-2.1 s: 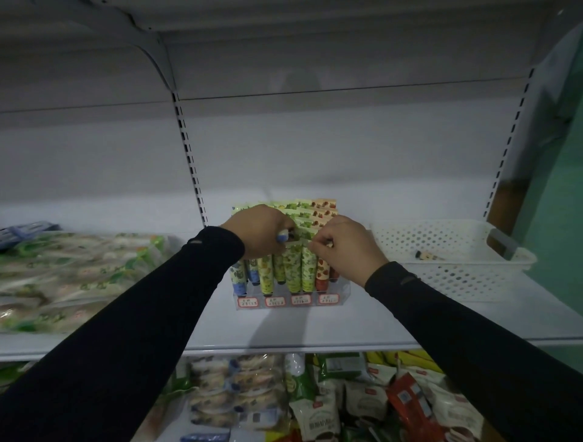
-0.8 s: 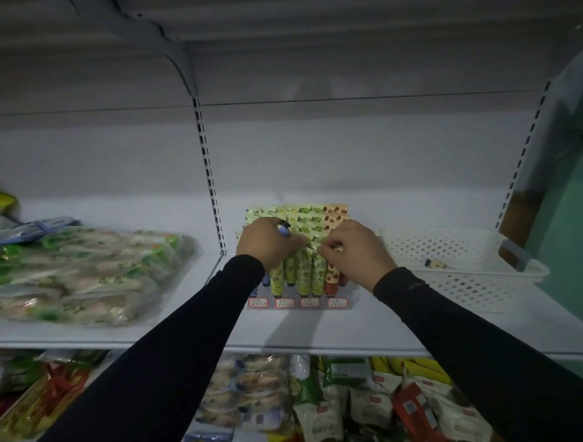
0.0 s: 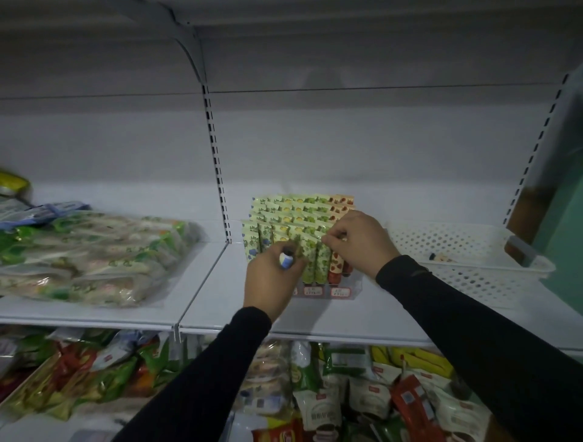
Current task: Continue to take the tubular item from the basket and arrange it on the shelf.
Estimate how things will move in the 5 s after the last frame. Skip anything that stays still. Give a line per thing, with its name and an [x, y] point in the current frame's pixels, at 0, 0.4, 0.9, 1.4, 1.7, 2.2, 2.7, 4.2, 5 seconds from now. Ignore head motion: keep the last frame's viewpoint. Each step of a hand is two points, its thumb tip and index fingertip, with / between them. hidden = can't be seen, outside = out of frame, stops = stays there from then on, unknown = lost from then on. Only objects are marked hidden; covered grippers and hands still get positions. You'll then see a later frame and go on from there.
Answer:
green tube with blue end: [286, 260] [299, 265] [301, 270] [301, 273] [298, 272] [286, 264] [293, 287] [259, 253] [263, 257]
left hand: [304, 254]/[297, 247] [314, 256]/[299, 247] [313, 257]/[300, 258] [312, 262]/[300, 264] [312, 263]/[297, 261] [304, 265]/[294, 251] [309, 291]/[303, 248] [261, 284]/[252, 269] [260, 276]/[256, 267]
right hand: [323, 233]/[331, 243] [323, 232]/[330, 241] [323, 233]/[339, 246] [321, 236]/[333, 252] [319, 231]/[327, 239] [307, 220]/[311, 228] [293, 251]/[290, 247] [262, 224]/[268, 235] [274, 230]/[292, 245]

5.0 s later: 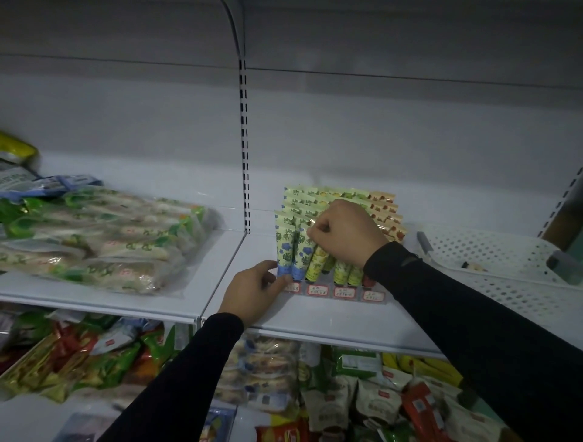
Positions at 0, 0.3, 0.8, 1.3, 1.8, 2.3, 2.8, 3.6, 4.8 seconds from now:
yellow-green patterned tube: [317, 263] [317, 263] [317, 263] [317, 263] [326, 254] [320, 256] [318, 256] [325, 236] [325, 236]
orange tube with red end: [475, 267] [475, 267] [475, 267] [475, 267] [475, 267] [475, 267] [475, 267] hidden [485, 273]
left hand: [289, 272]/[282, 262] [287, 272]/[283, 259] [288, 273]/[285, 267] [286, 273]/[284, 266] [285, 274]/[283, 262] [302, 268]/[287, 251] [301, 270]/[286, 255] [373, 203]/[360, 178] [454, 286]/[440, 273]
right hand: [312, 224]/[334, 243] [300, 226]/[318, 241] [298, 226]/[321, 241] [297, 221]/[327, 236] [330, 213]/[336, 230] [321, 227]/[337, 247] [316, 227]/[331, 243] [438, 221]/[434, 216] [489, 287]/[487, 276]

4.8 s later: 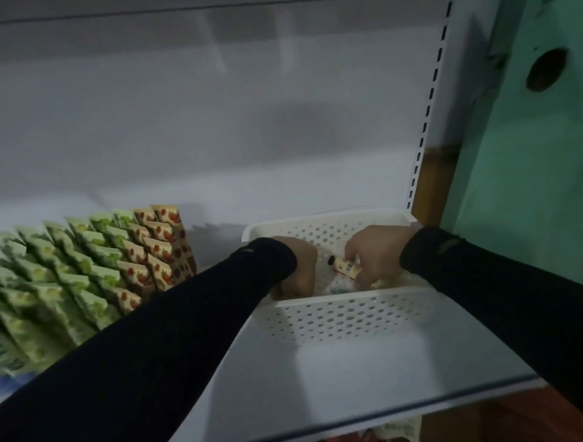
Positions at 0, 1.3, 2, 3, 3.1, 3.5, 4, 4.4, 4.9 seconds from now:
orange tube with red end: [347, 268] outside [159, 330] [163, 324] stops
yellow-green tube with black cap: hidden outside [52, 400] outside [4, 386] [33, 362] [51, 363] [71, 385] [83, 406]
left hand: [309, 299]/[300, 280] outside [61, 409]/[68, 403] [18, 393]/[17, 375] [26, 385]/[36, 348] [53, 363]/[33, 290] [68, 367]/[64, 325] [79, 383]/[54, 411] [81, 407]/[100, 377]
right hand: [351, 287]/[355, 268] outside [145, 295]/[157, 295] [150, 297]/[169, 313] [150, 296]/[164, 306] [151, 292]/[166, 309] [150, 291]/[166, 305] [148, 292]/[167, 308] [149, 291]/[169, 311]

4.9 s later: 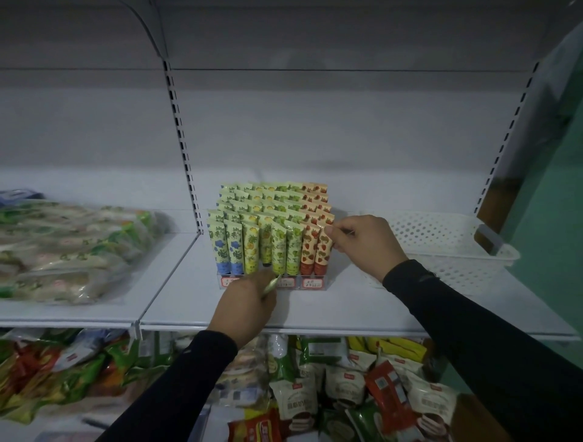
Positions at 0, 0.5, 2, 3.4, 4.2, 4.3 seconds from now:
yellow-green patterned tube: [251, 248] [251, 248] [251, 248] [251, 248] [226, 258] [227, 258]
orange tube with red end: [323, 250] [323, 250] [322, 250] [308, 259] stops
yellow-green tube with black cap: [270, 287] [269, 289] [269, 288] [244, 248] stops
left hand: [271, 286]/[277, 275] [276, 294]/[276, 273] [273, 292]/[273, 272] [264, 260]/[255, 247] [238, 241]/[249, 228] [238, 244]/[250, 229]
right hand: [328, 225]/[330, 241] [328, 226]/[329, 239] [329, 221]/[330, 230] [269, 215]/[268, 219] [268, 217]/[275, 235] [270, 220]/[277, 238]

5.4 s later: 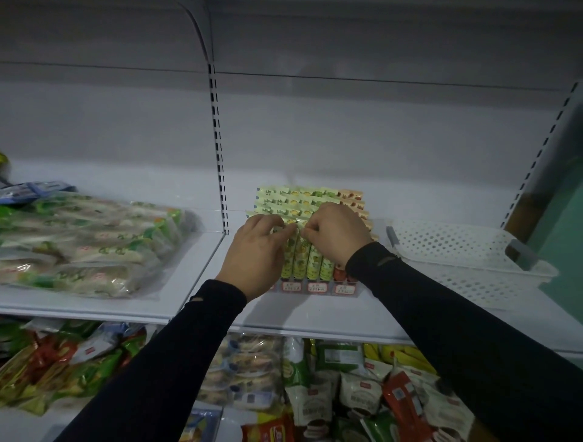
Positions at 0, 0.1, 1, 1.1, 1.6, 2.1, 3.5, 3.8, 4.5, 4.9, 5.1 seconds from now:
green patterned tube: [327, 268] [327, 268] [327, 268] [327, 268] [327, 268] [327, 268] [336, 255] [336, 256] [348, 265] stops
yellow-green patterned tube: [288, 260] [288, 260] [301, 266] [301, 266] [301, 266] [301, 266] [301, 266] [301, 266] [301, 266] hidden hidden
yellow-green tube with black cap: [301, 255] [301, 256] [324, 264] stops
left hand: [273, 244]/[287, 232] [273, 245]/[286, 231] [285, 238]/[286, 218] [300, 237]/[289, 215] [316, 242]/[306, 202] [314, 248]/[306, 203] [317, 246]/[305, 202] [316, 245]/[302, 206] [319, 246]/[306, 204] [347, 240]/[344, 221] [347, 236]/[342, 229]
right hand: [304, 225]/[318, 243] [302, 226]/[317, 245] [354, 206]/[364, 229] [363, 213]/[366, 231] [320, 227]/[324, 223] [314, 230]/[325, 242] [328, 231]/[330, 226] [327, 232]/[332, 233] [376, 203]/[380, 220] [364, 236]/[367, 242] [366, 236]/[376, 249]

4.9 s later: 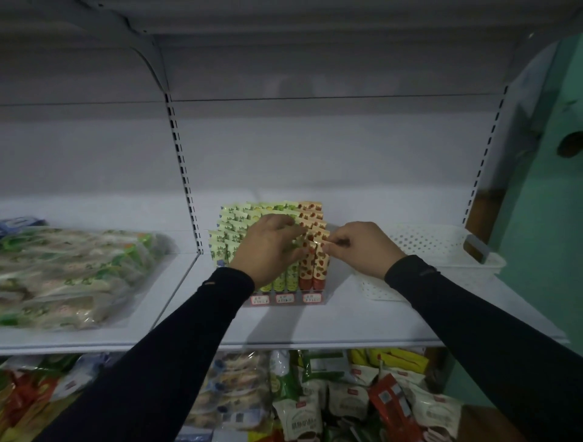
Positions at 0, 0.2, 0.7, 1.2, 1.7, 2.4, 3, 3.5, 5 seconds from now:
left hand: [305, 251]/[303, 233] [306, 247]/[302, 240] [310, 237]/[305, 235] [307, 238]/[302, 229] [304, 244]/[303, 223] [302, 248]/[302, 223] stops
right hand: [321, 245]/[326, 251] [323, 245]/[334, 257] [322, 245]/[327, 252] [324, 229]/[341, 248] [320, 234]/[326, 241] [321, 234]/[330, 245] [326, 222]/[333, 229] [319, 240]/[328, 249] [306, 241]/[316, 250]

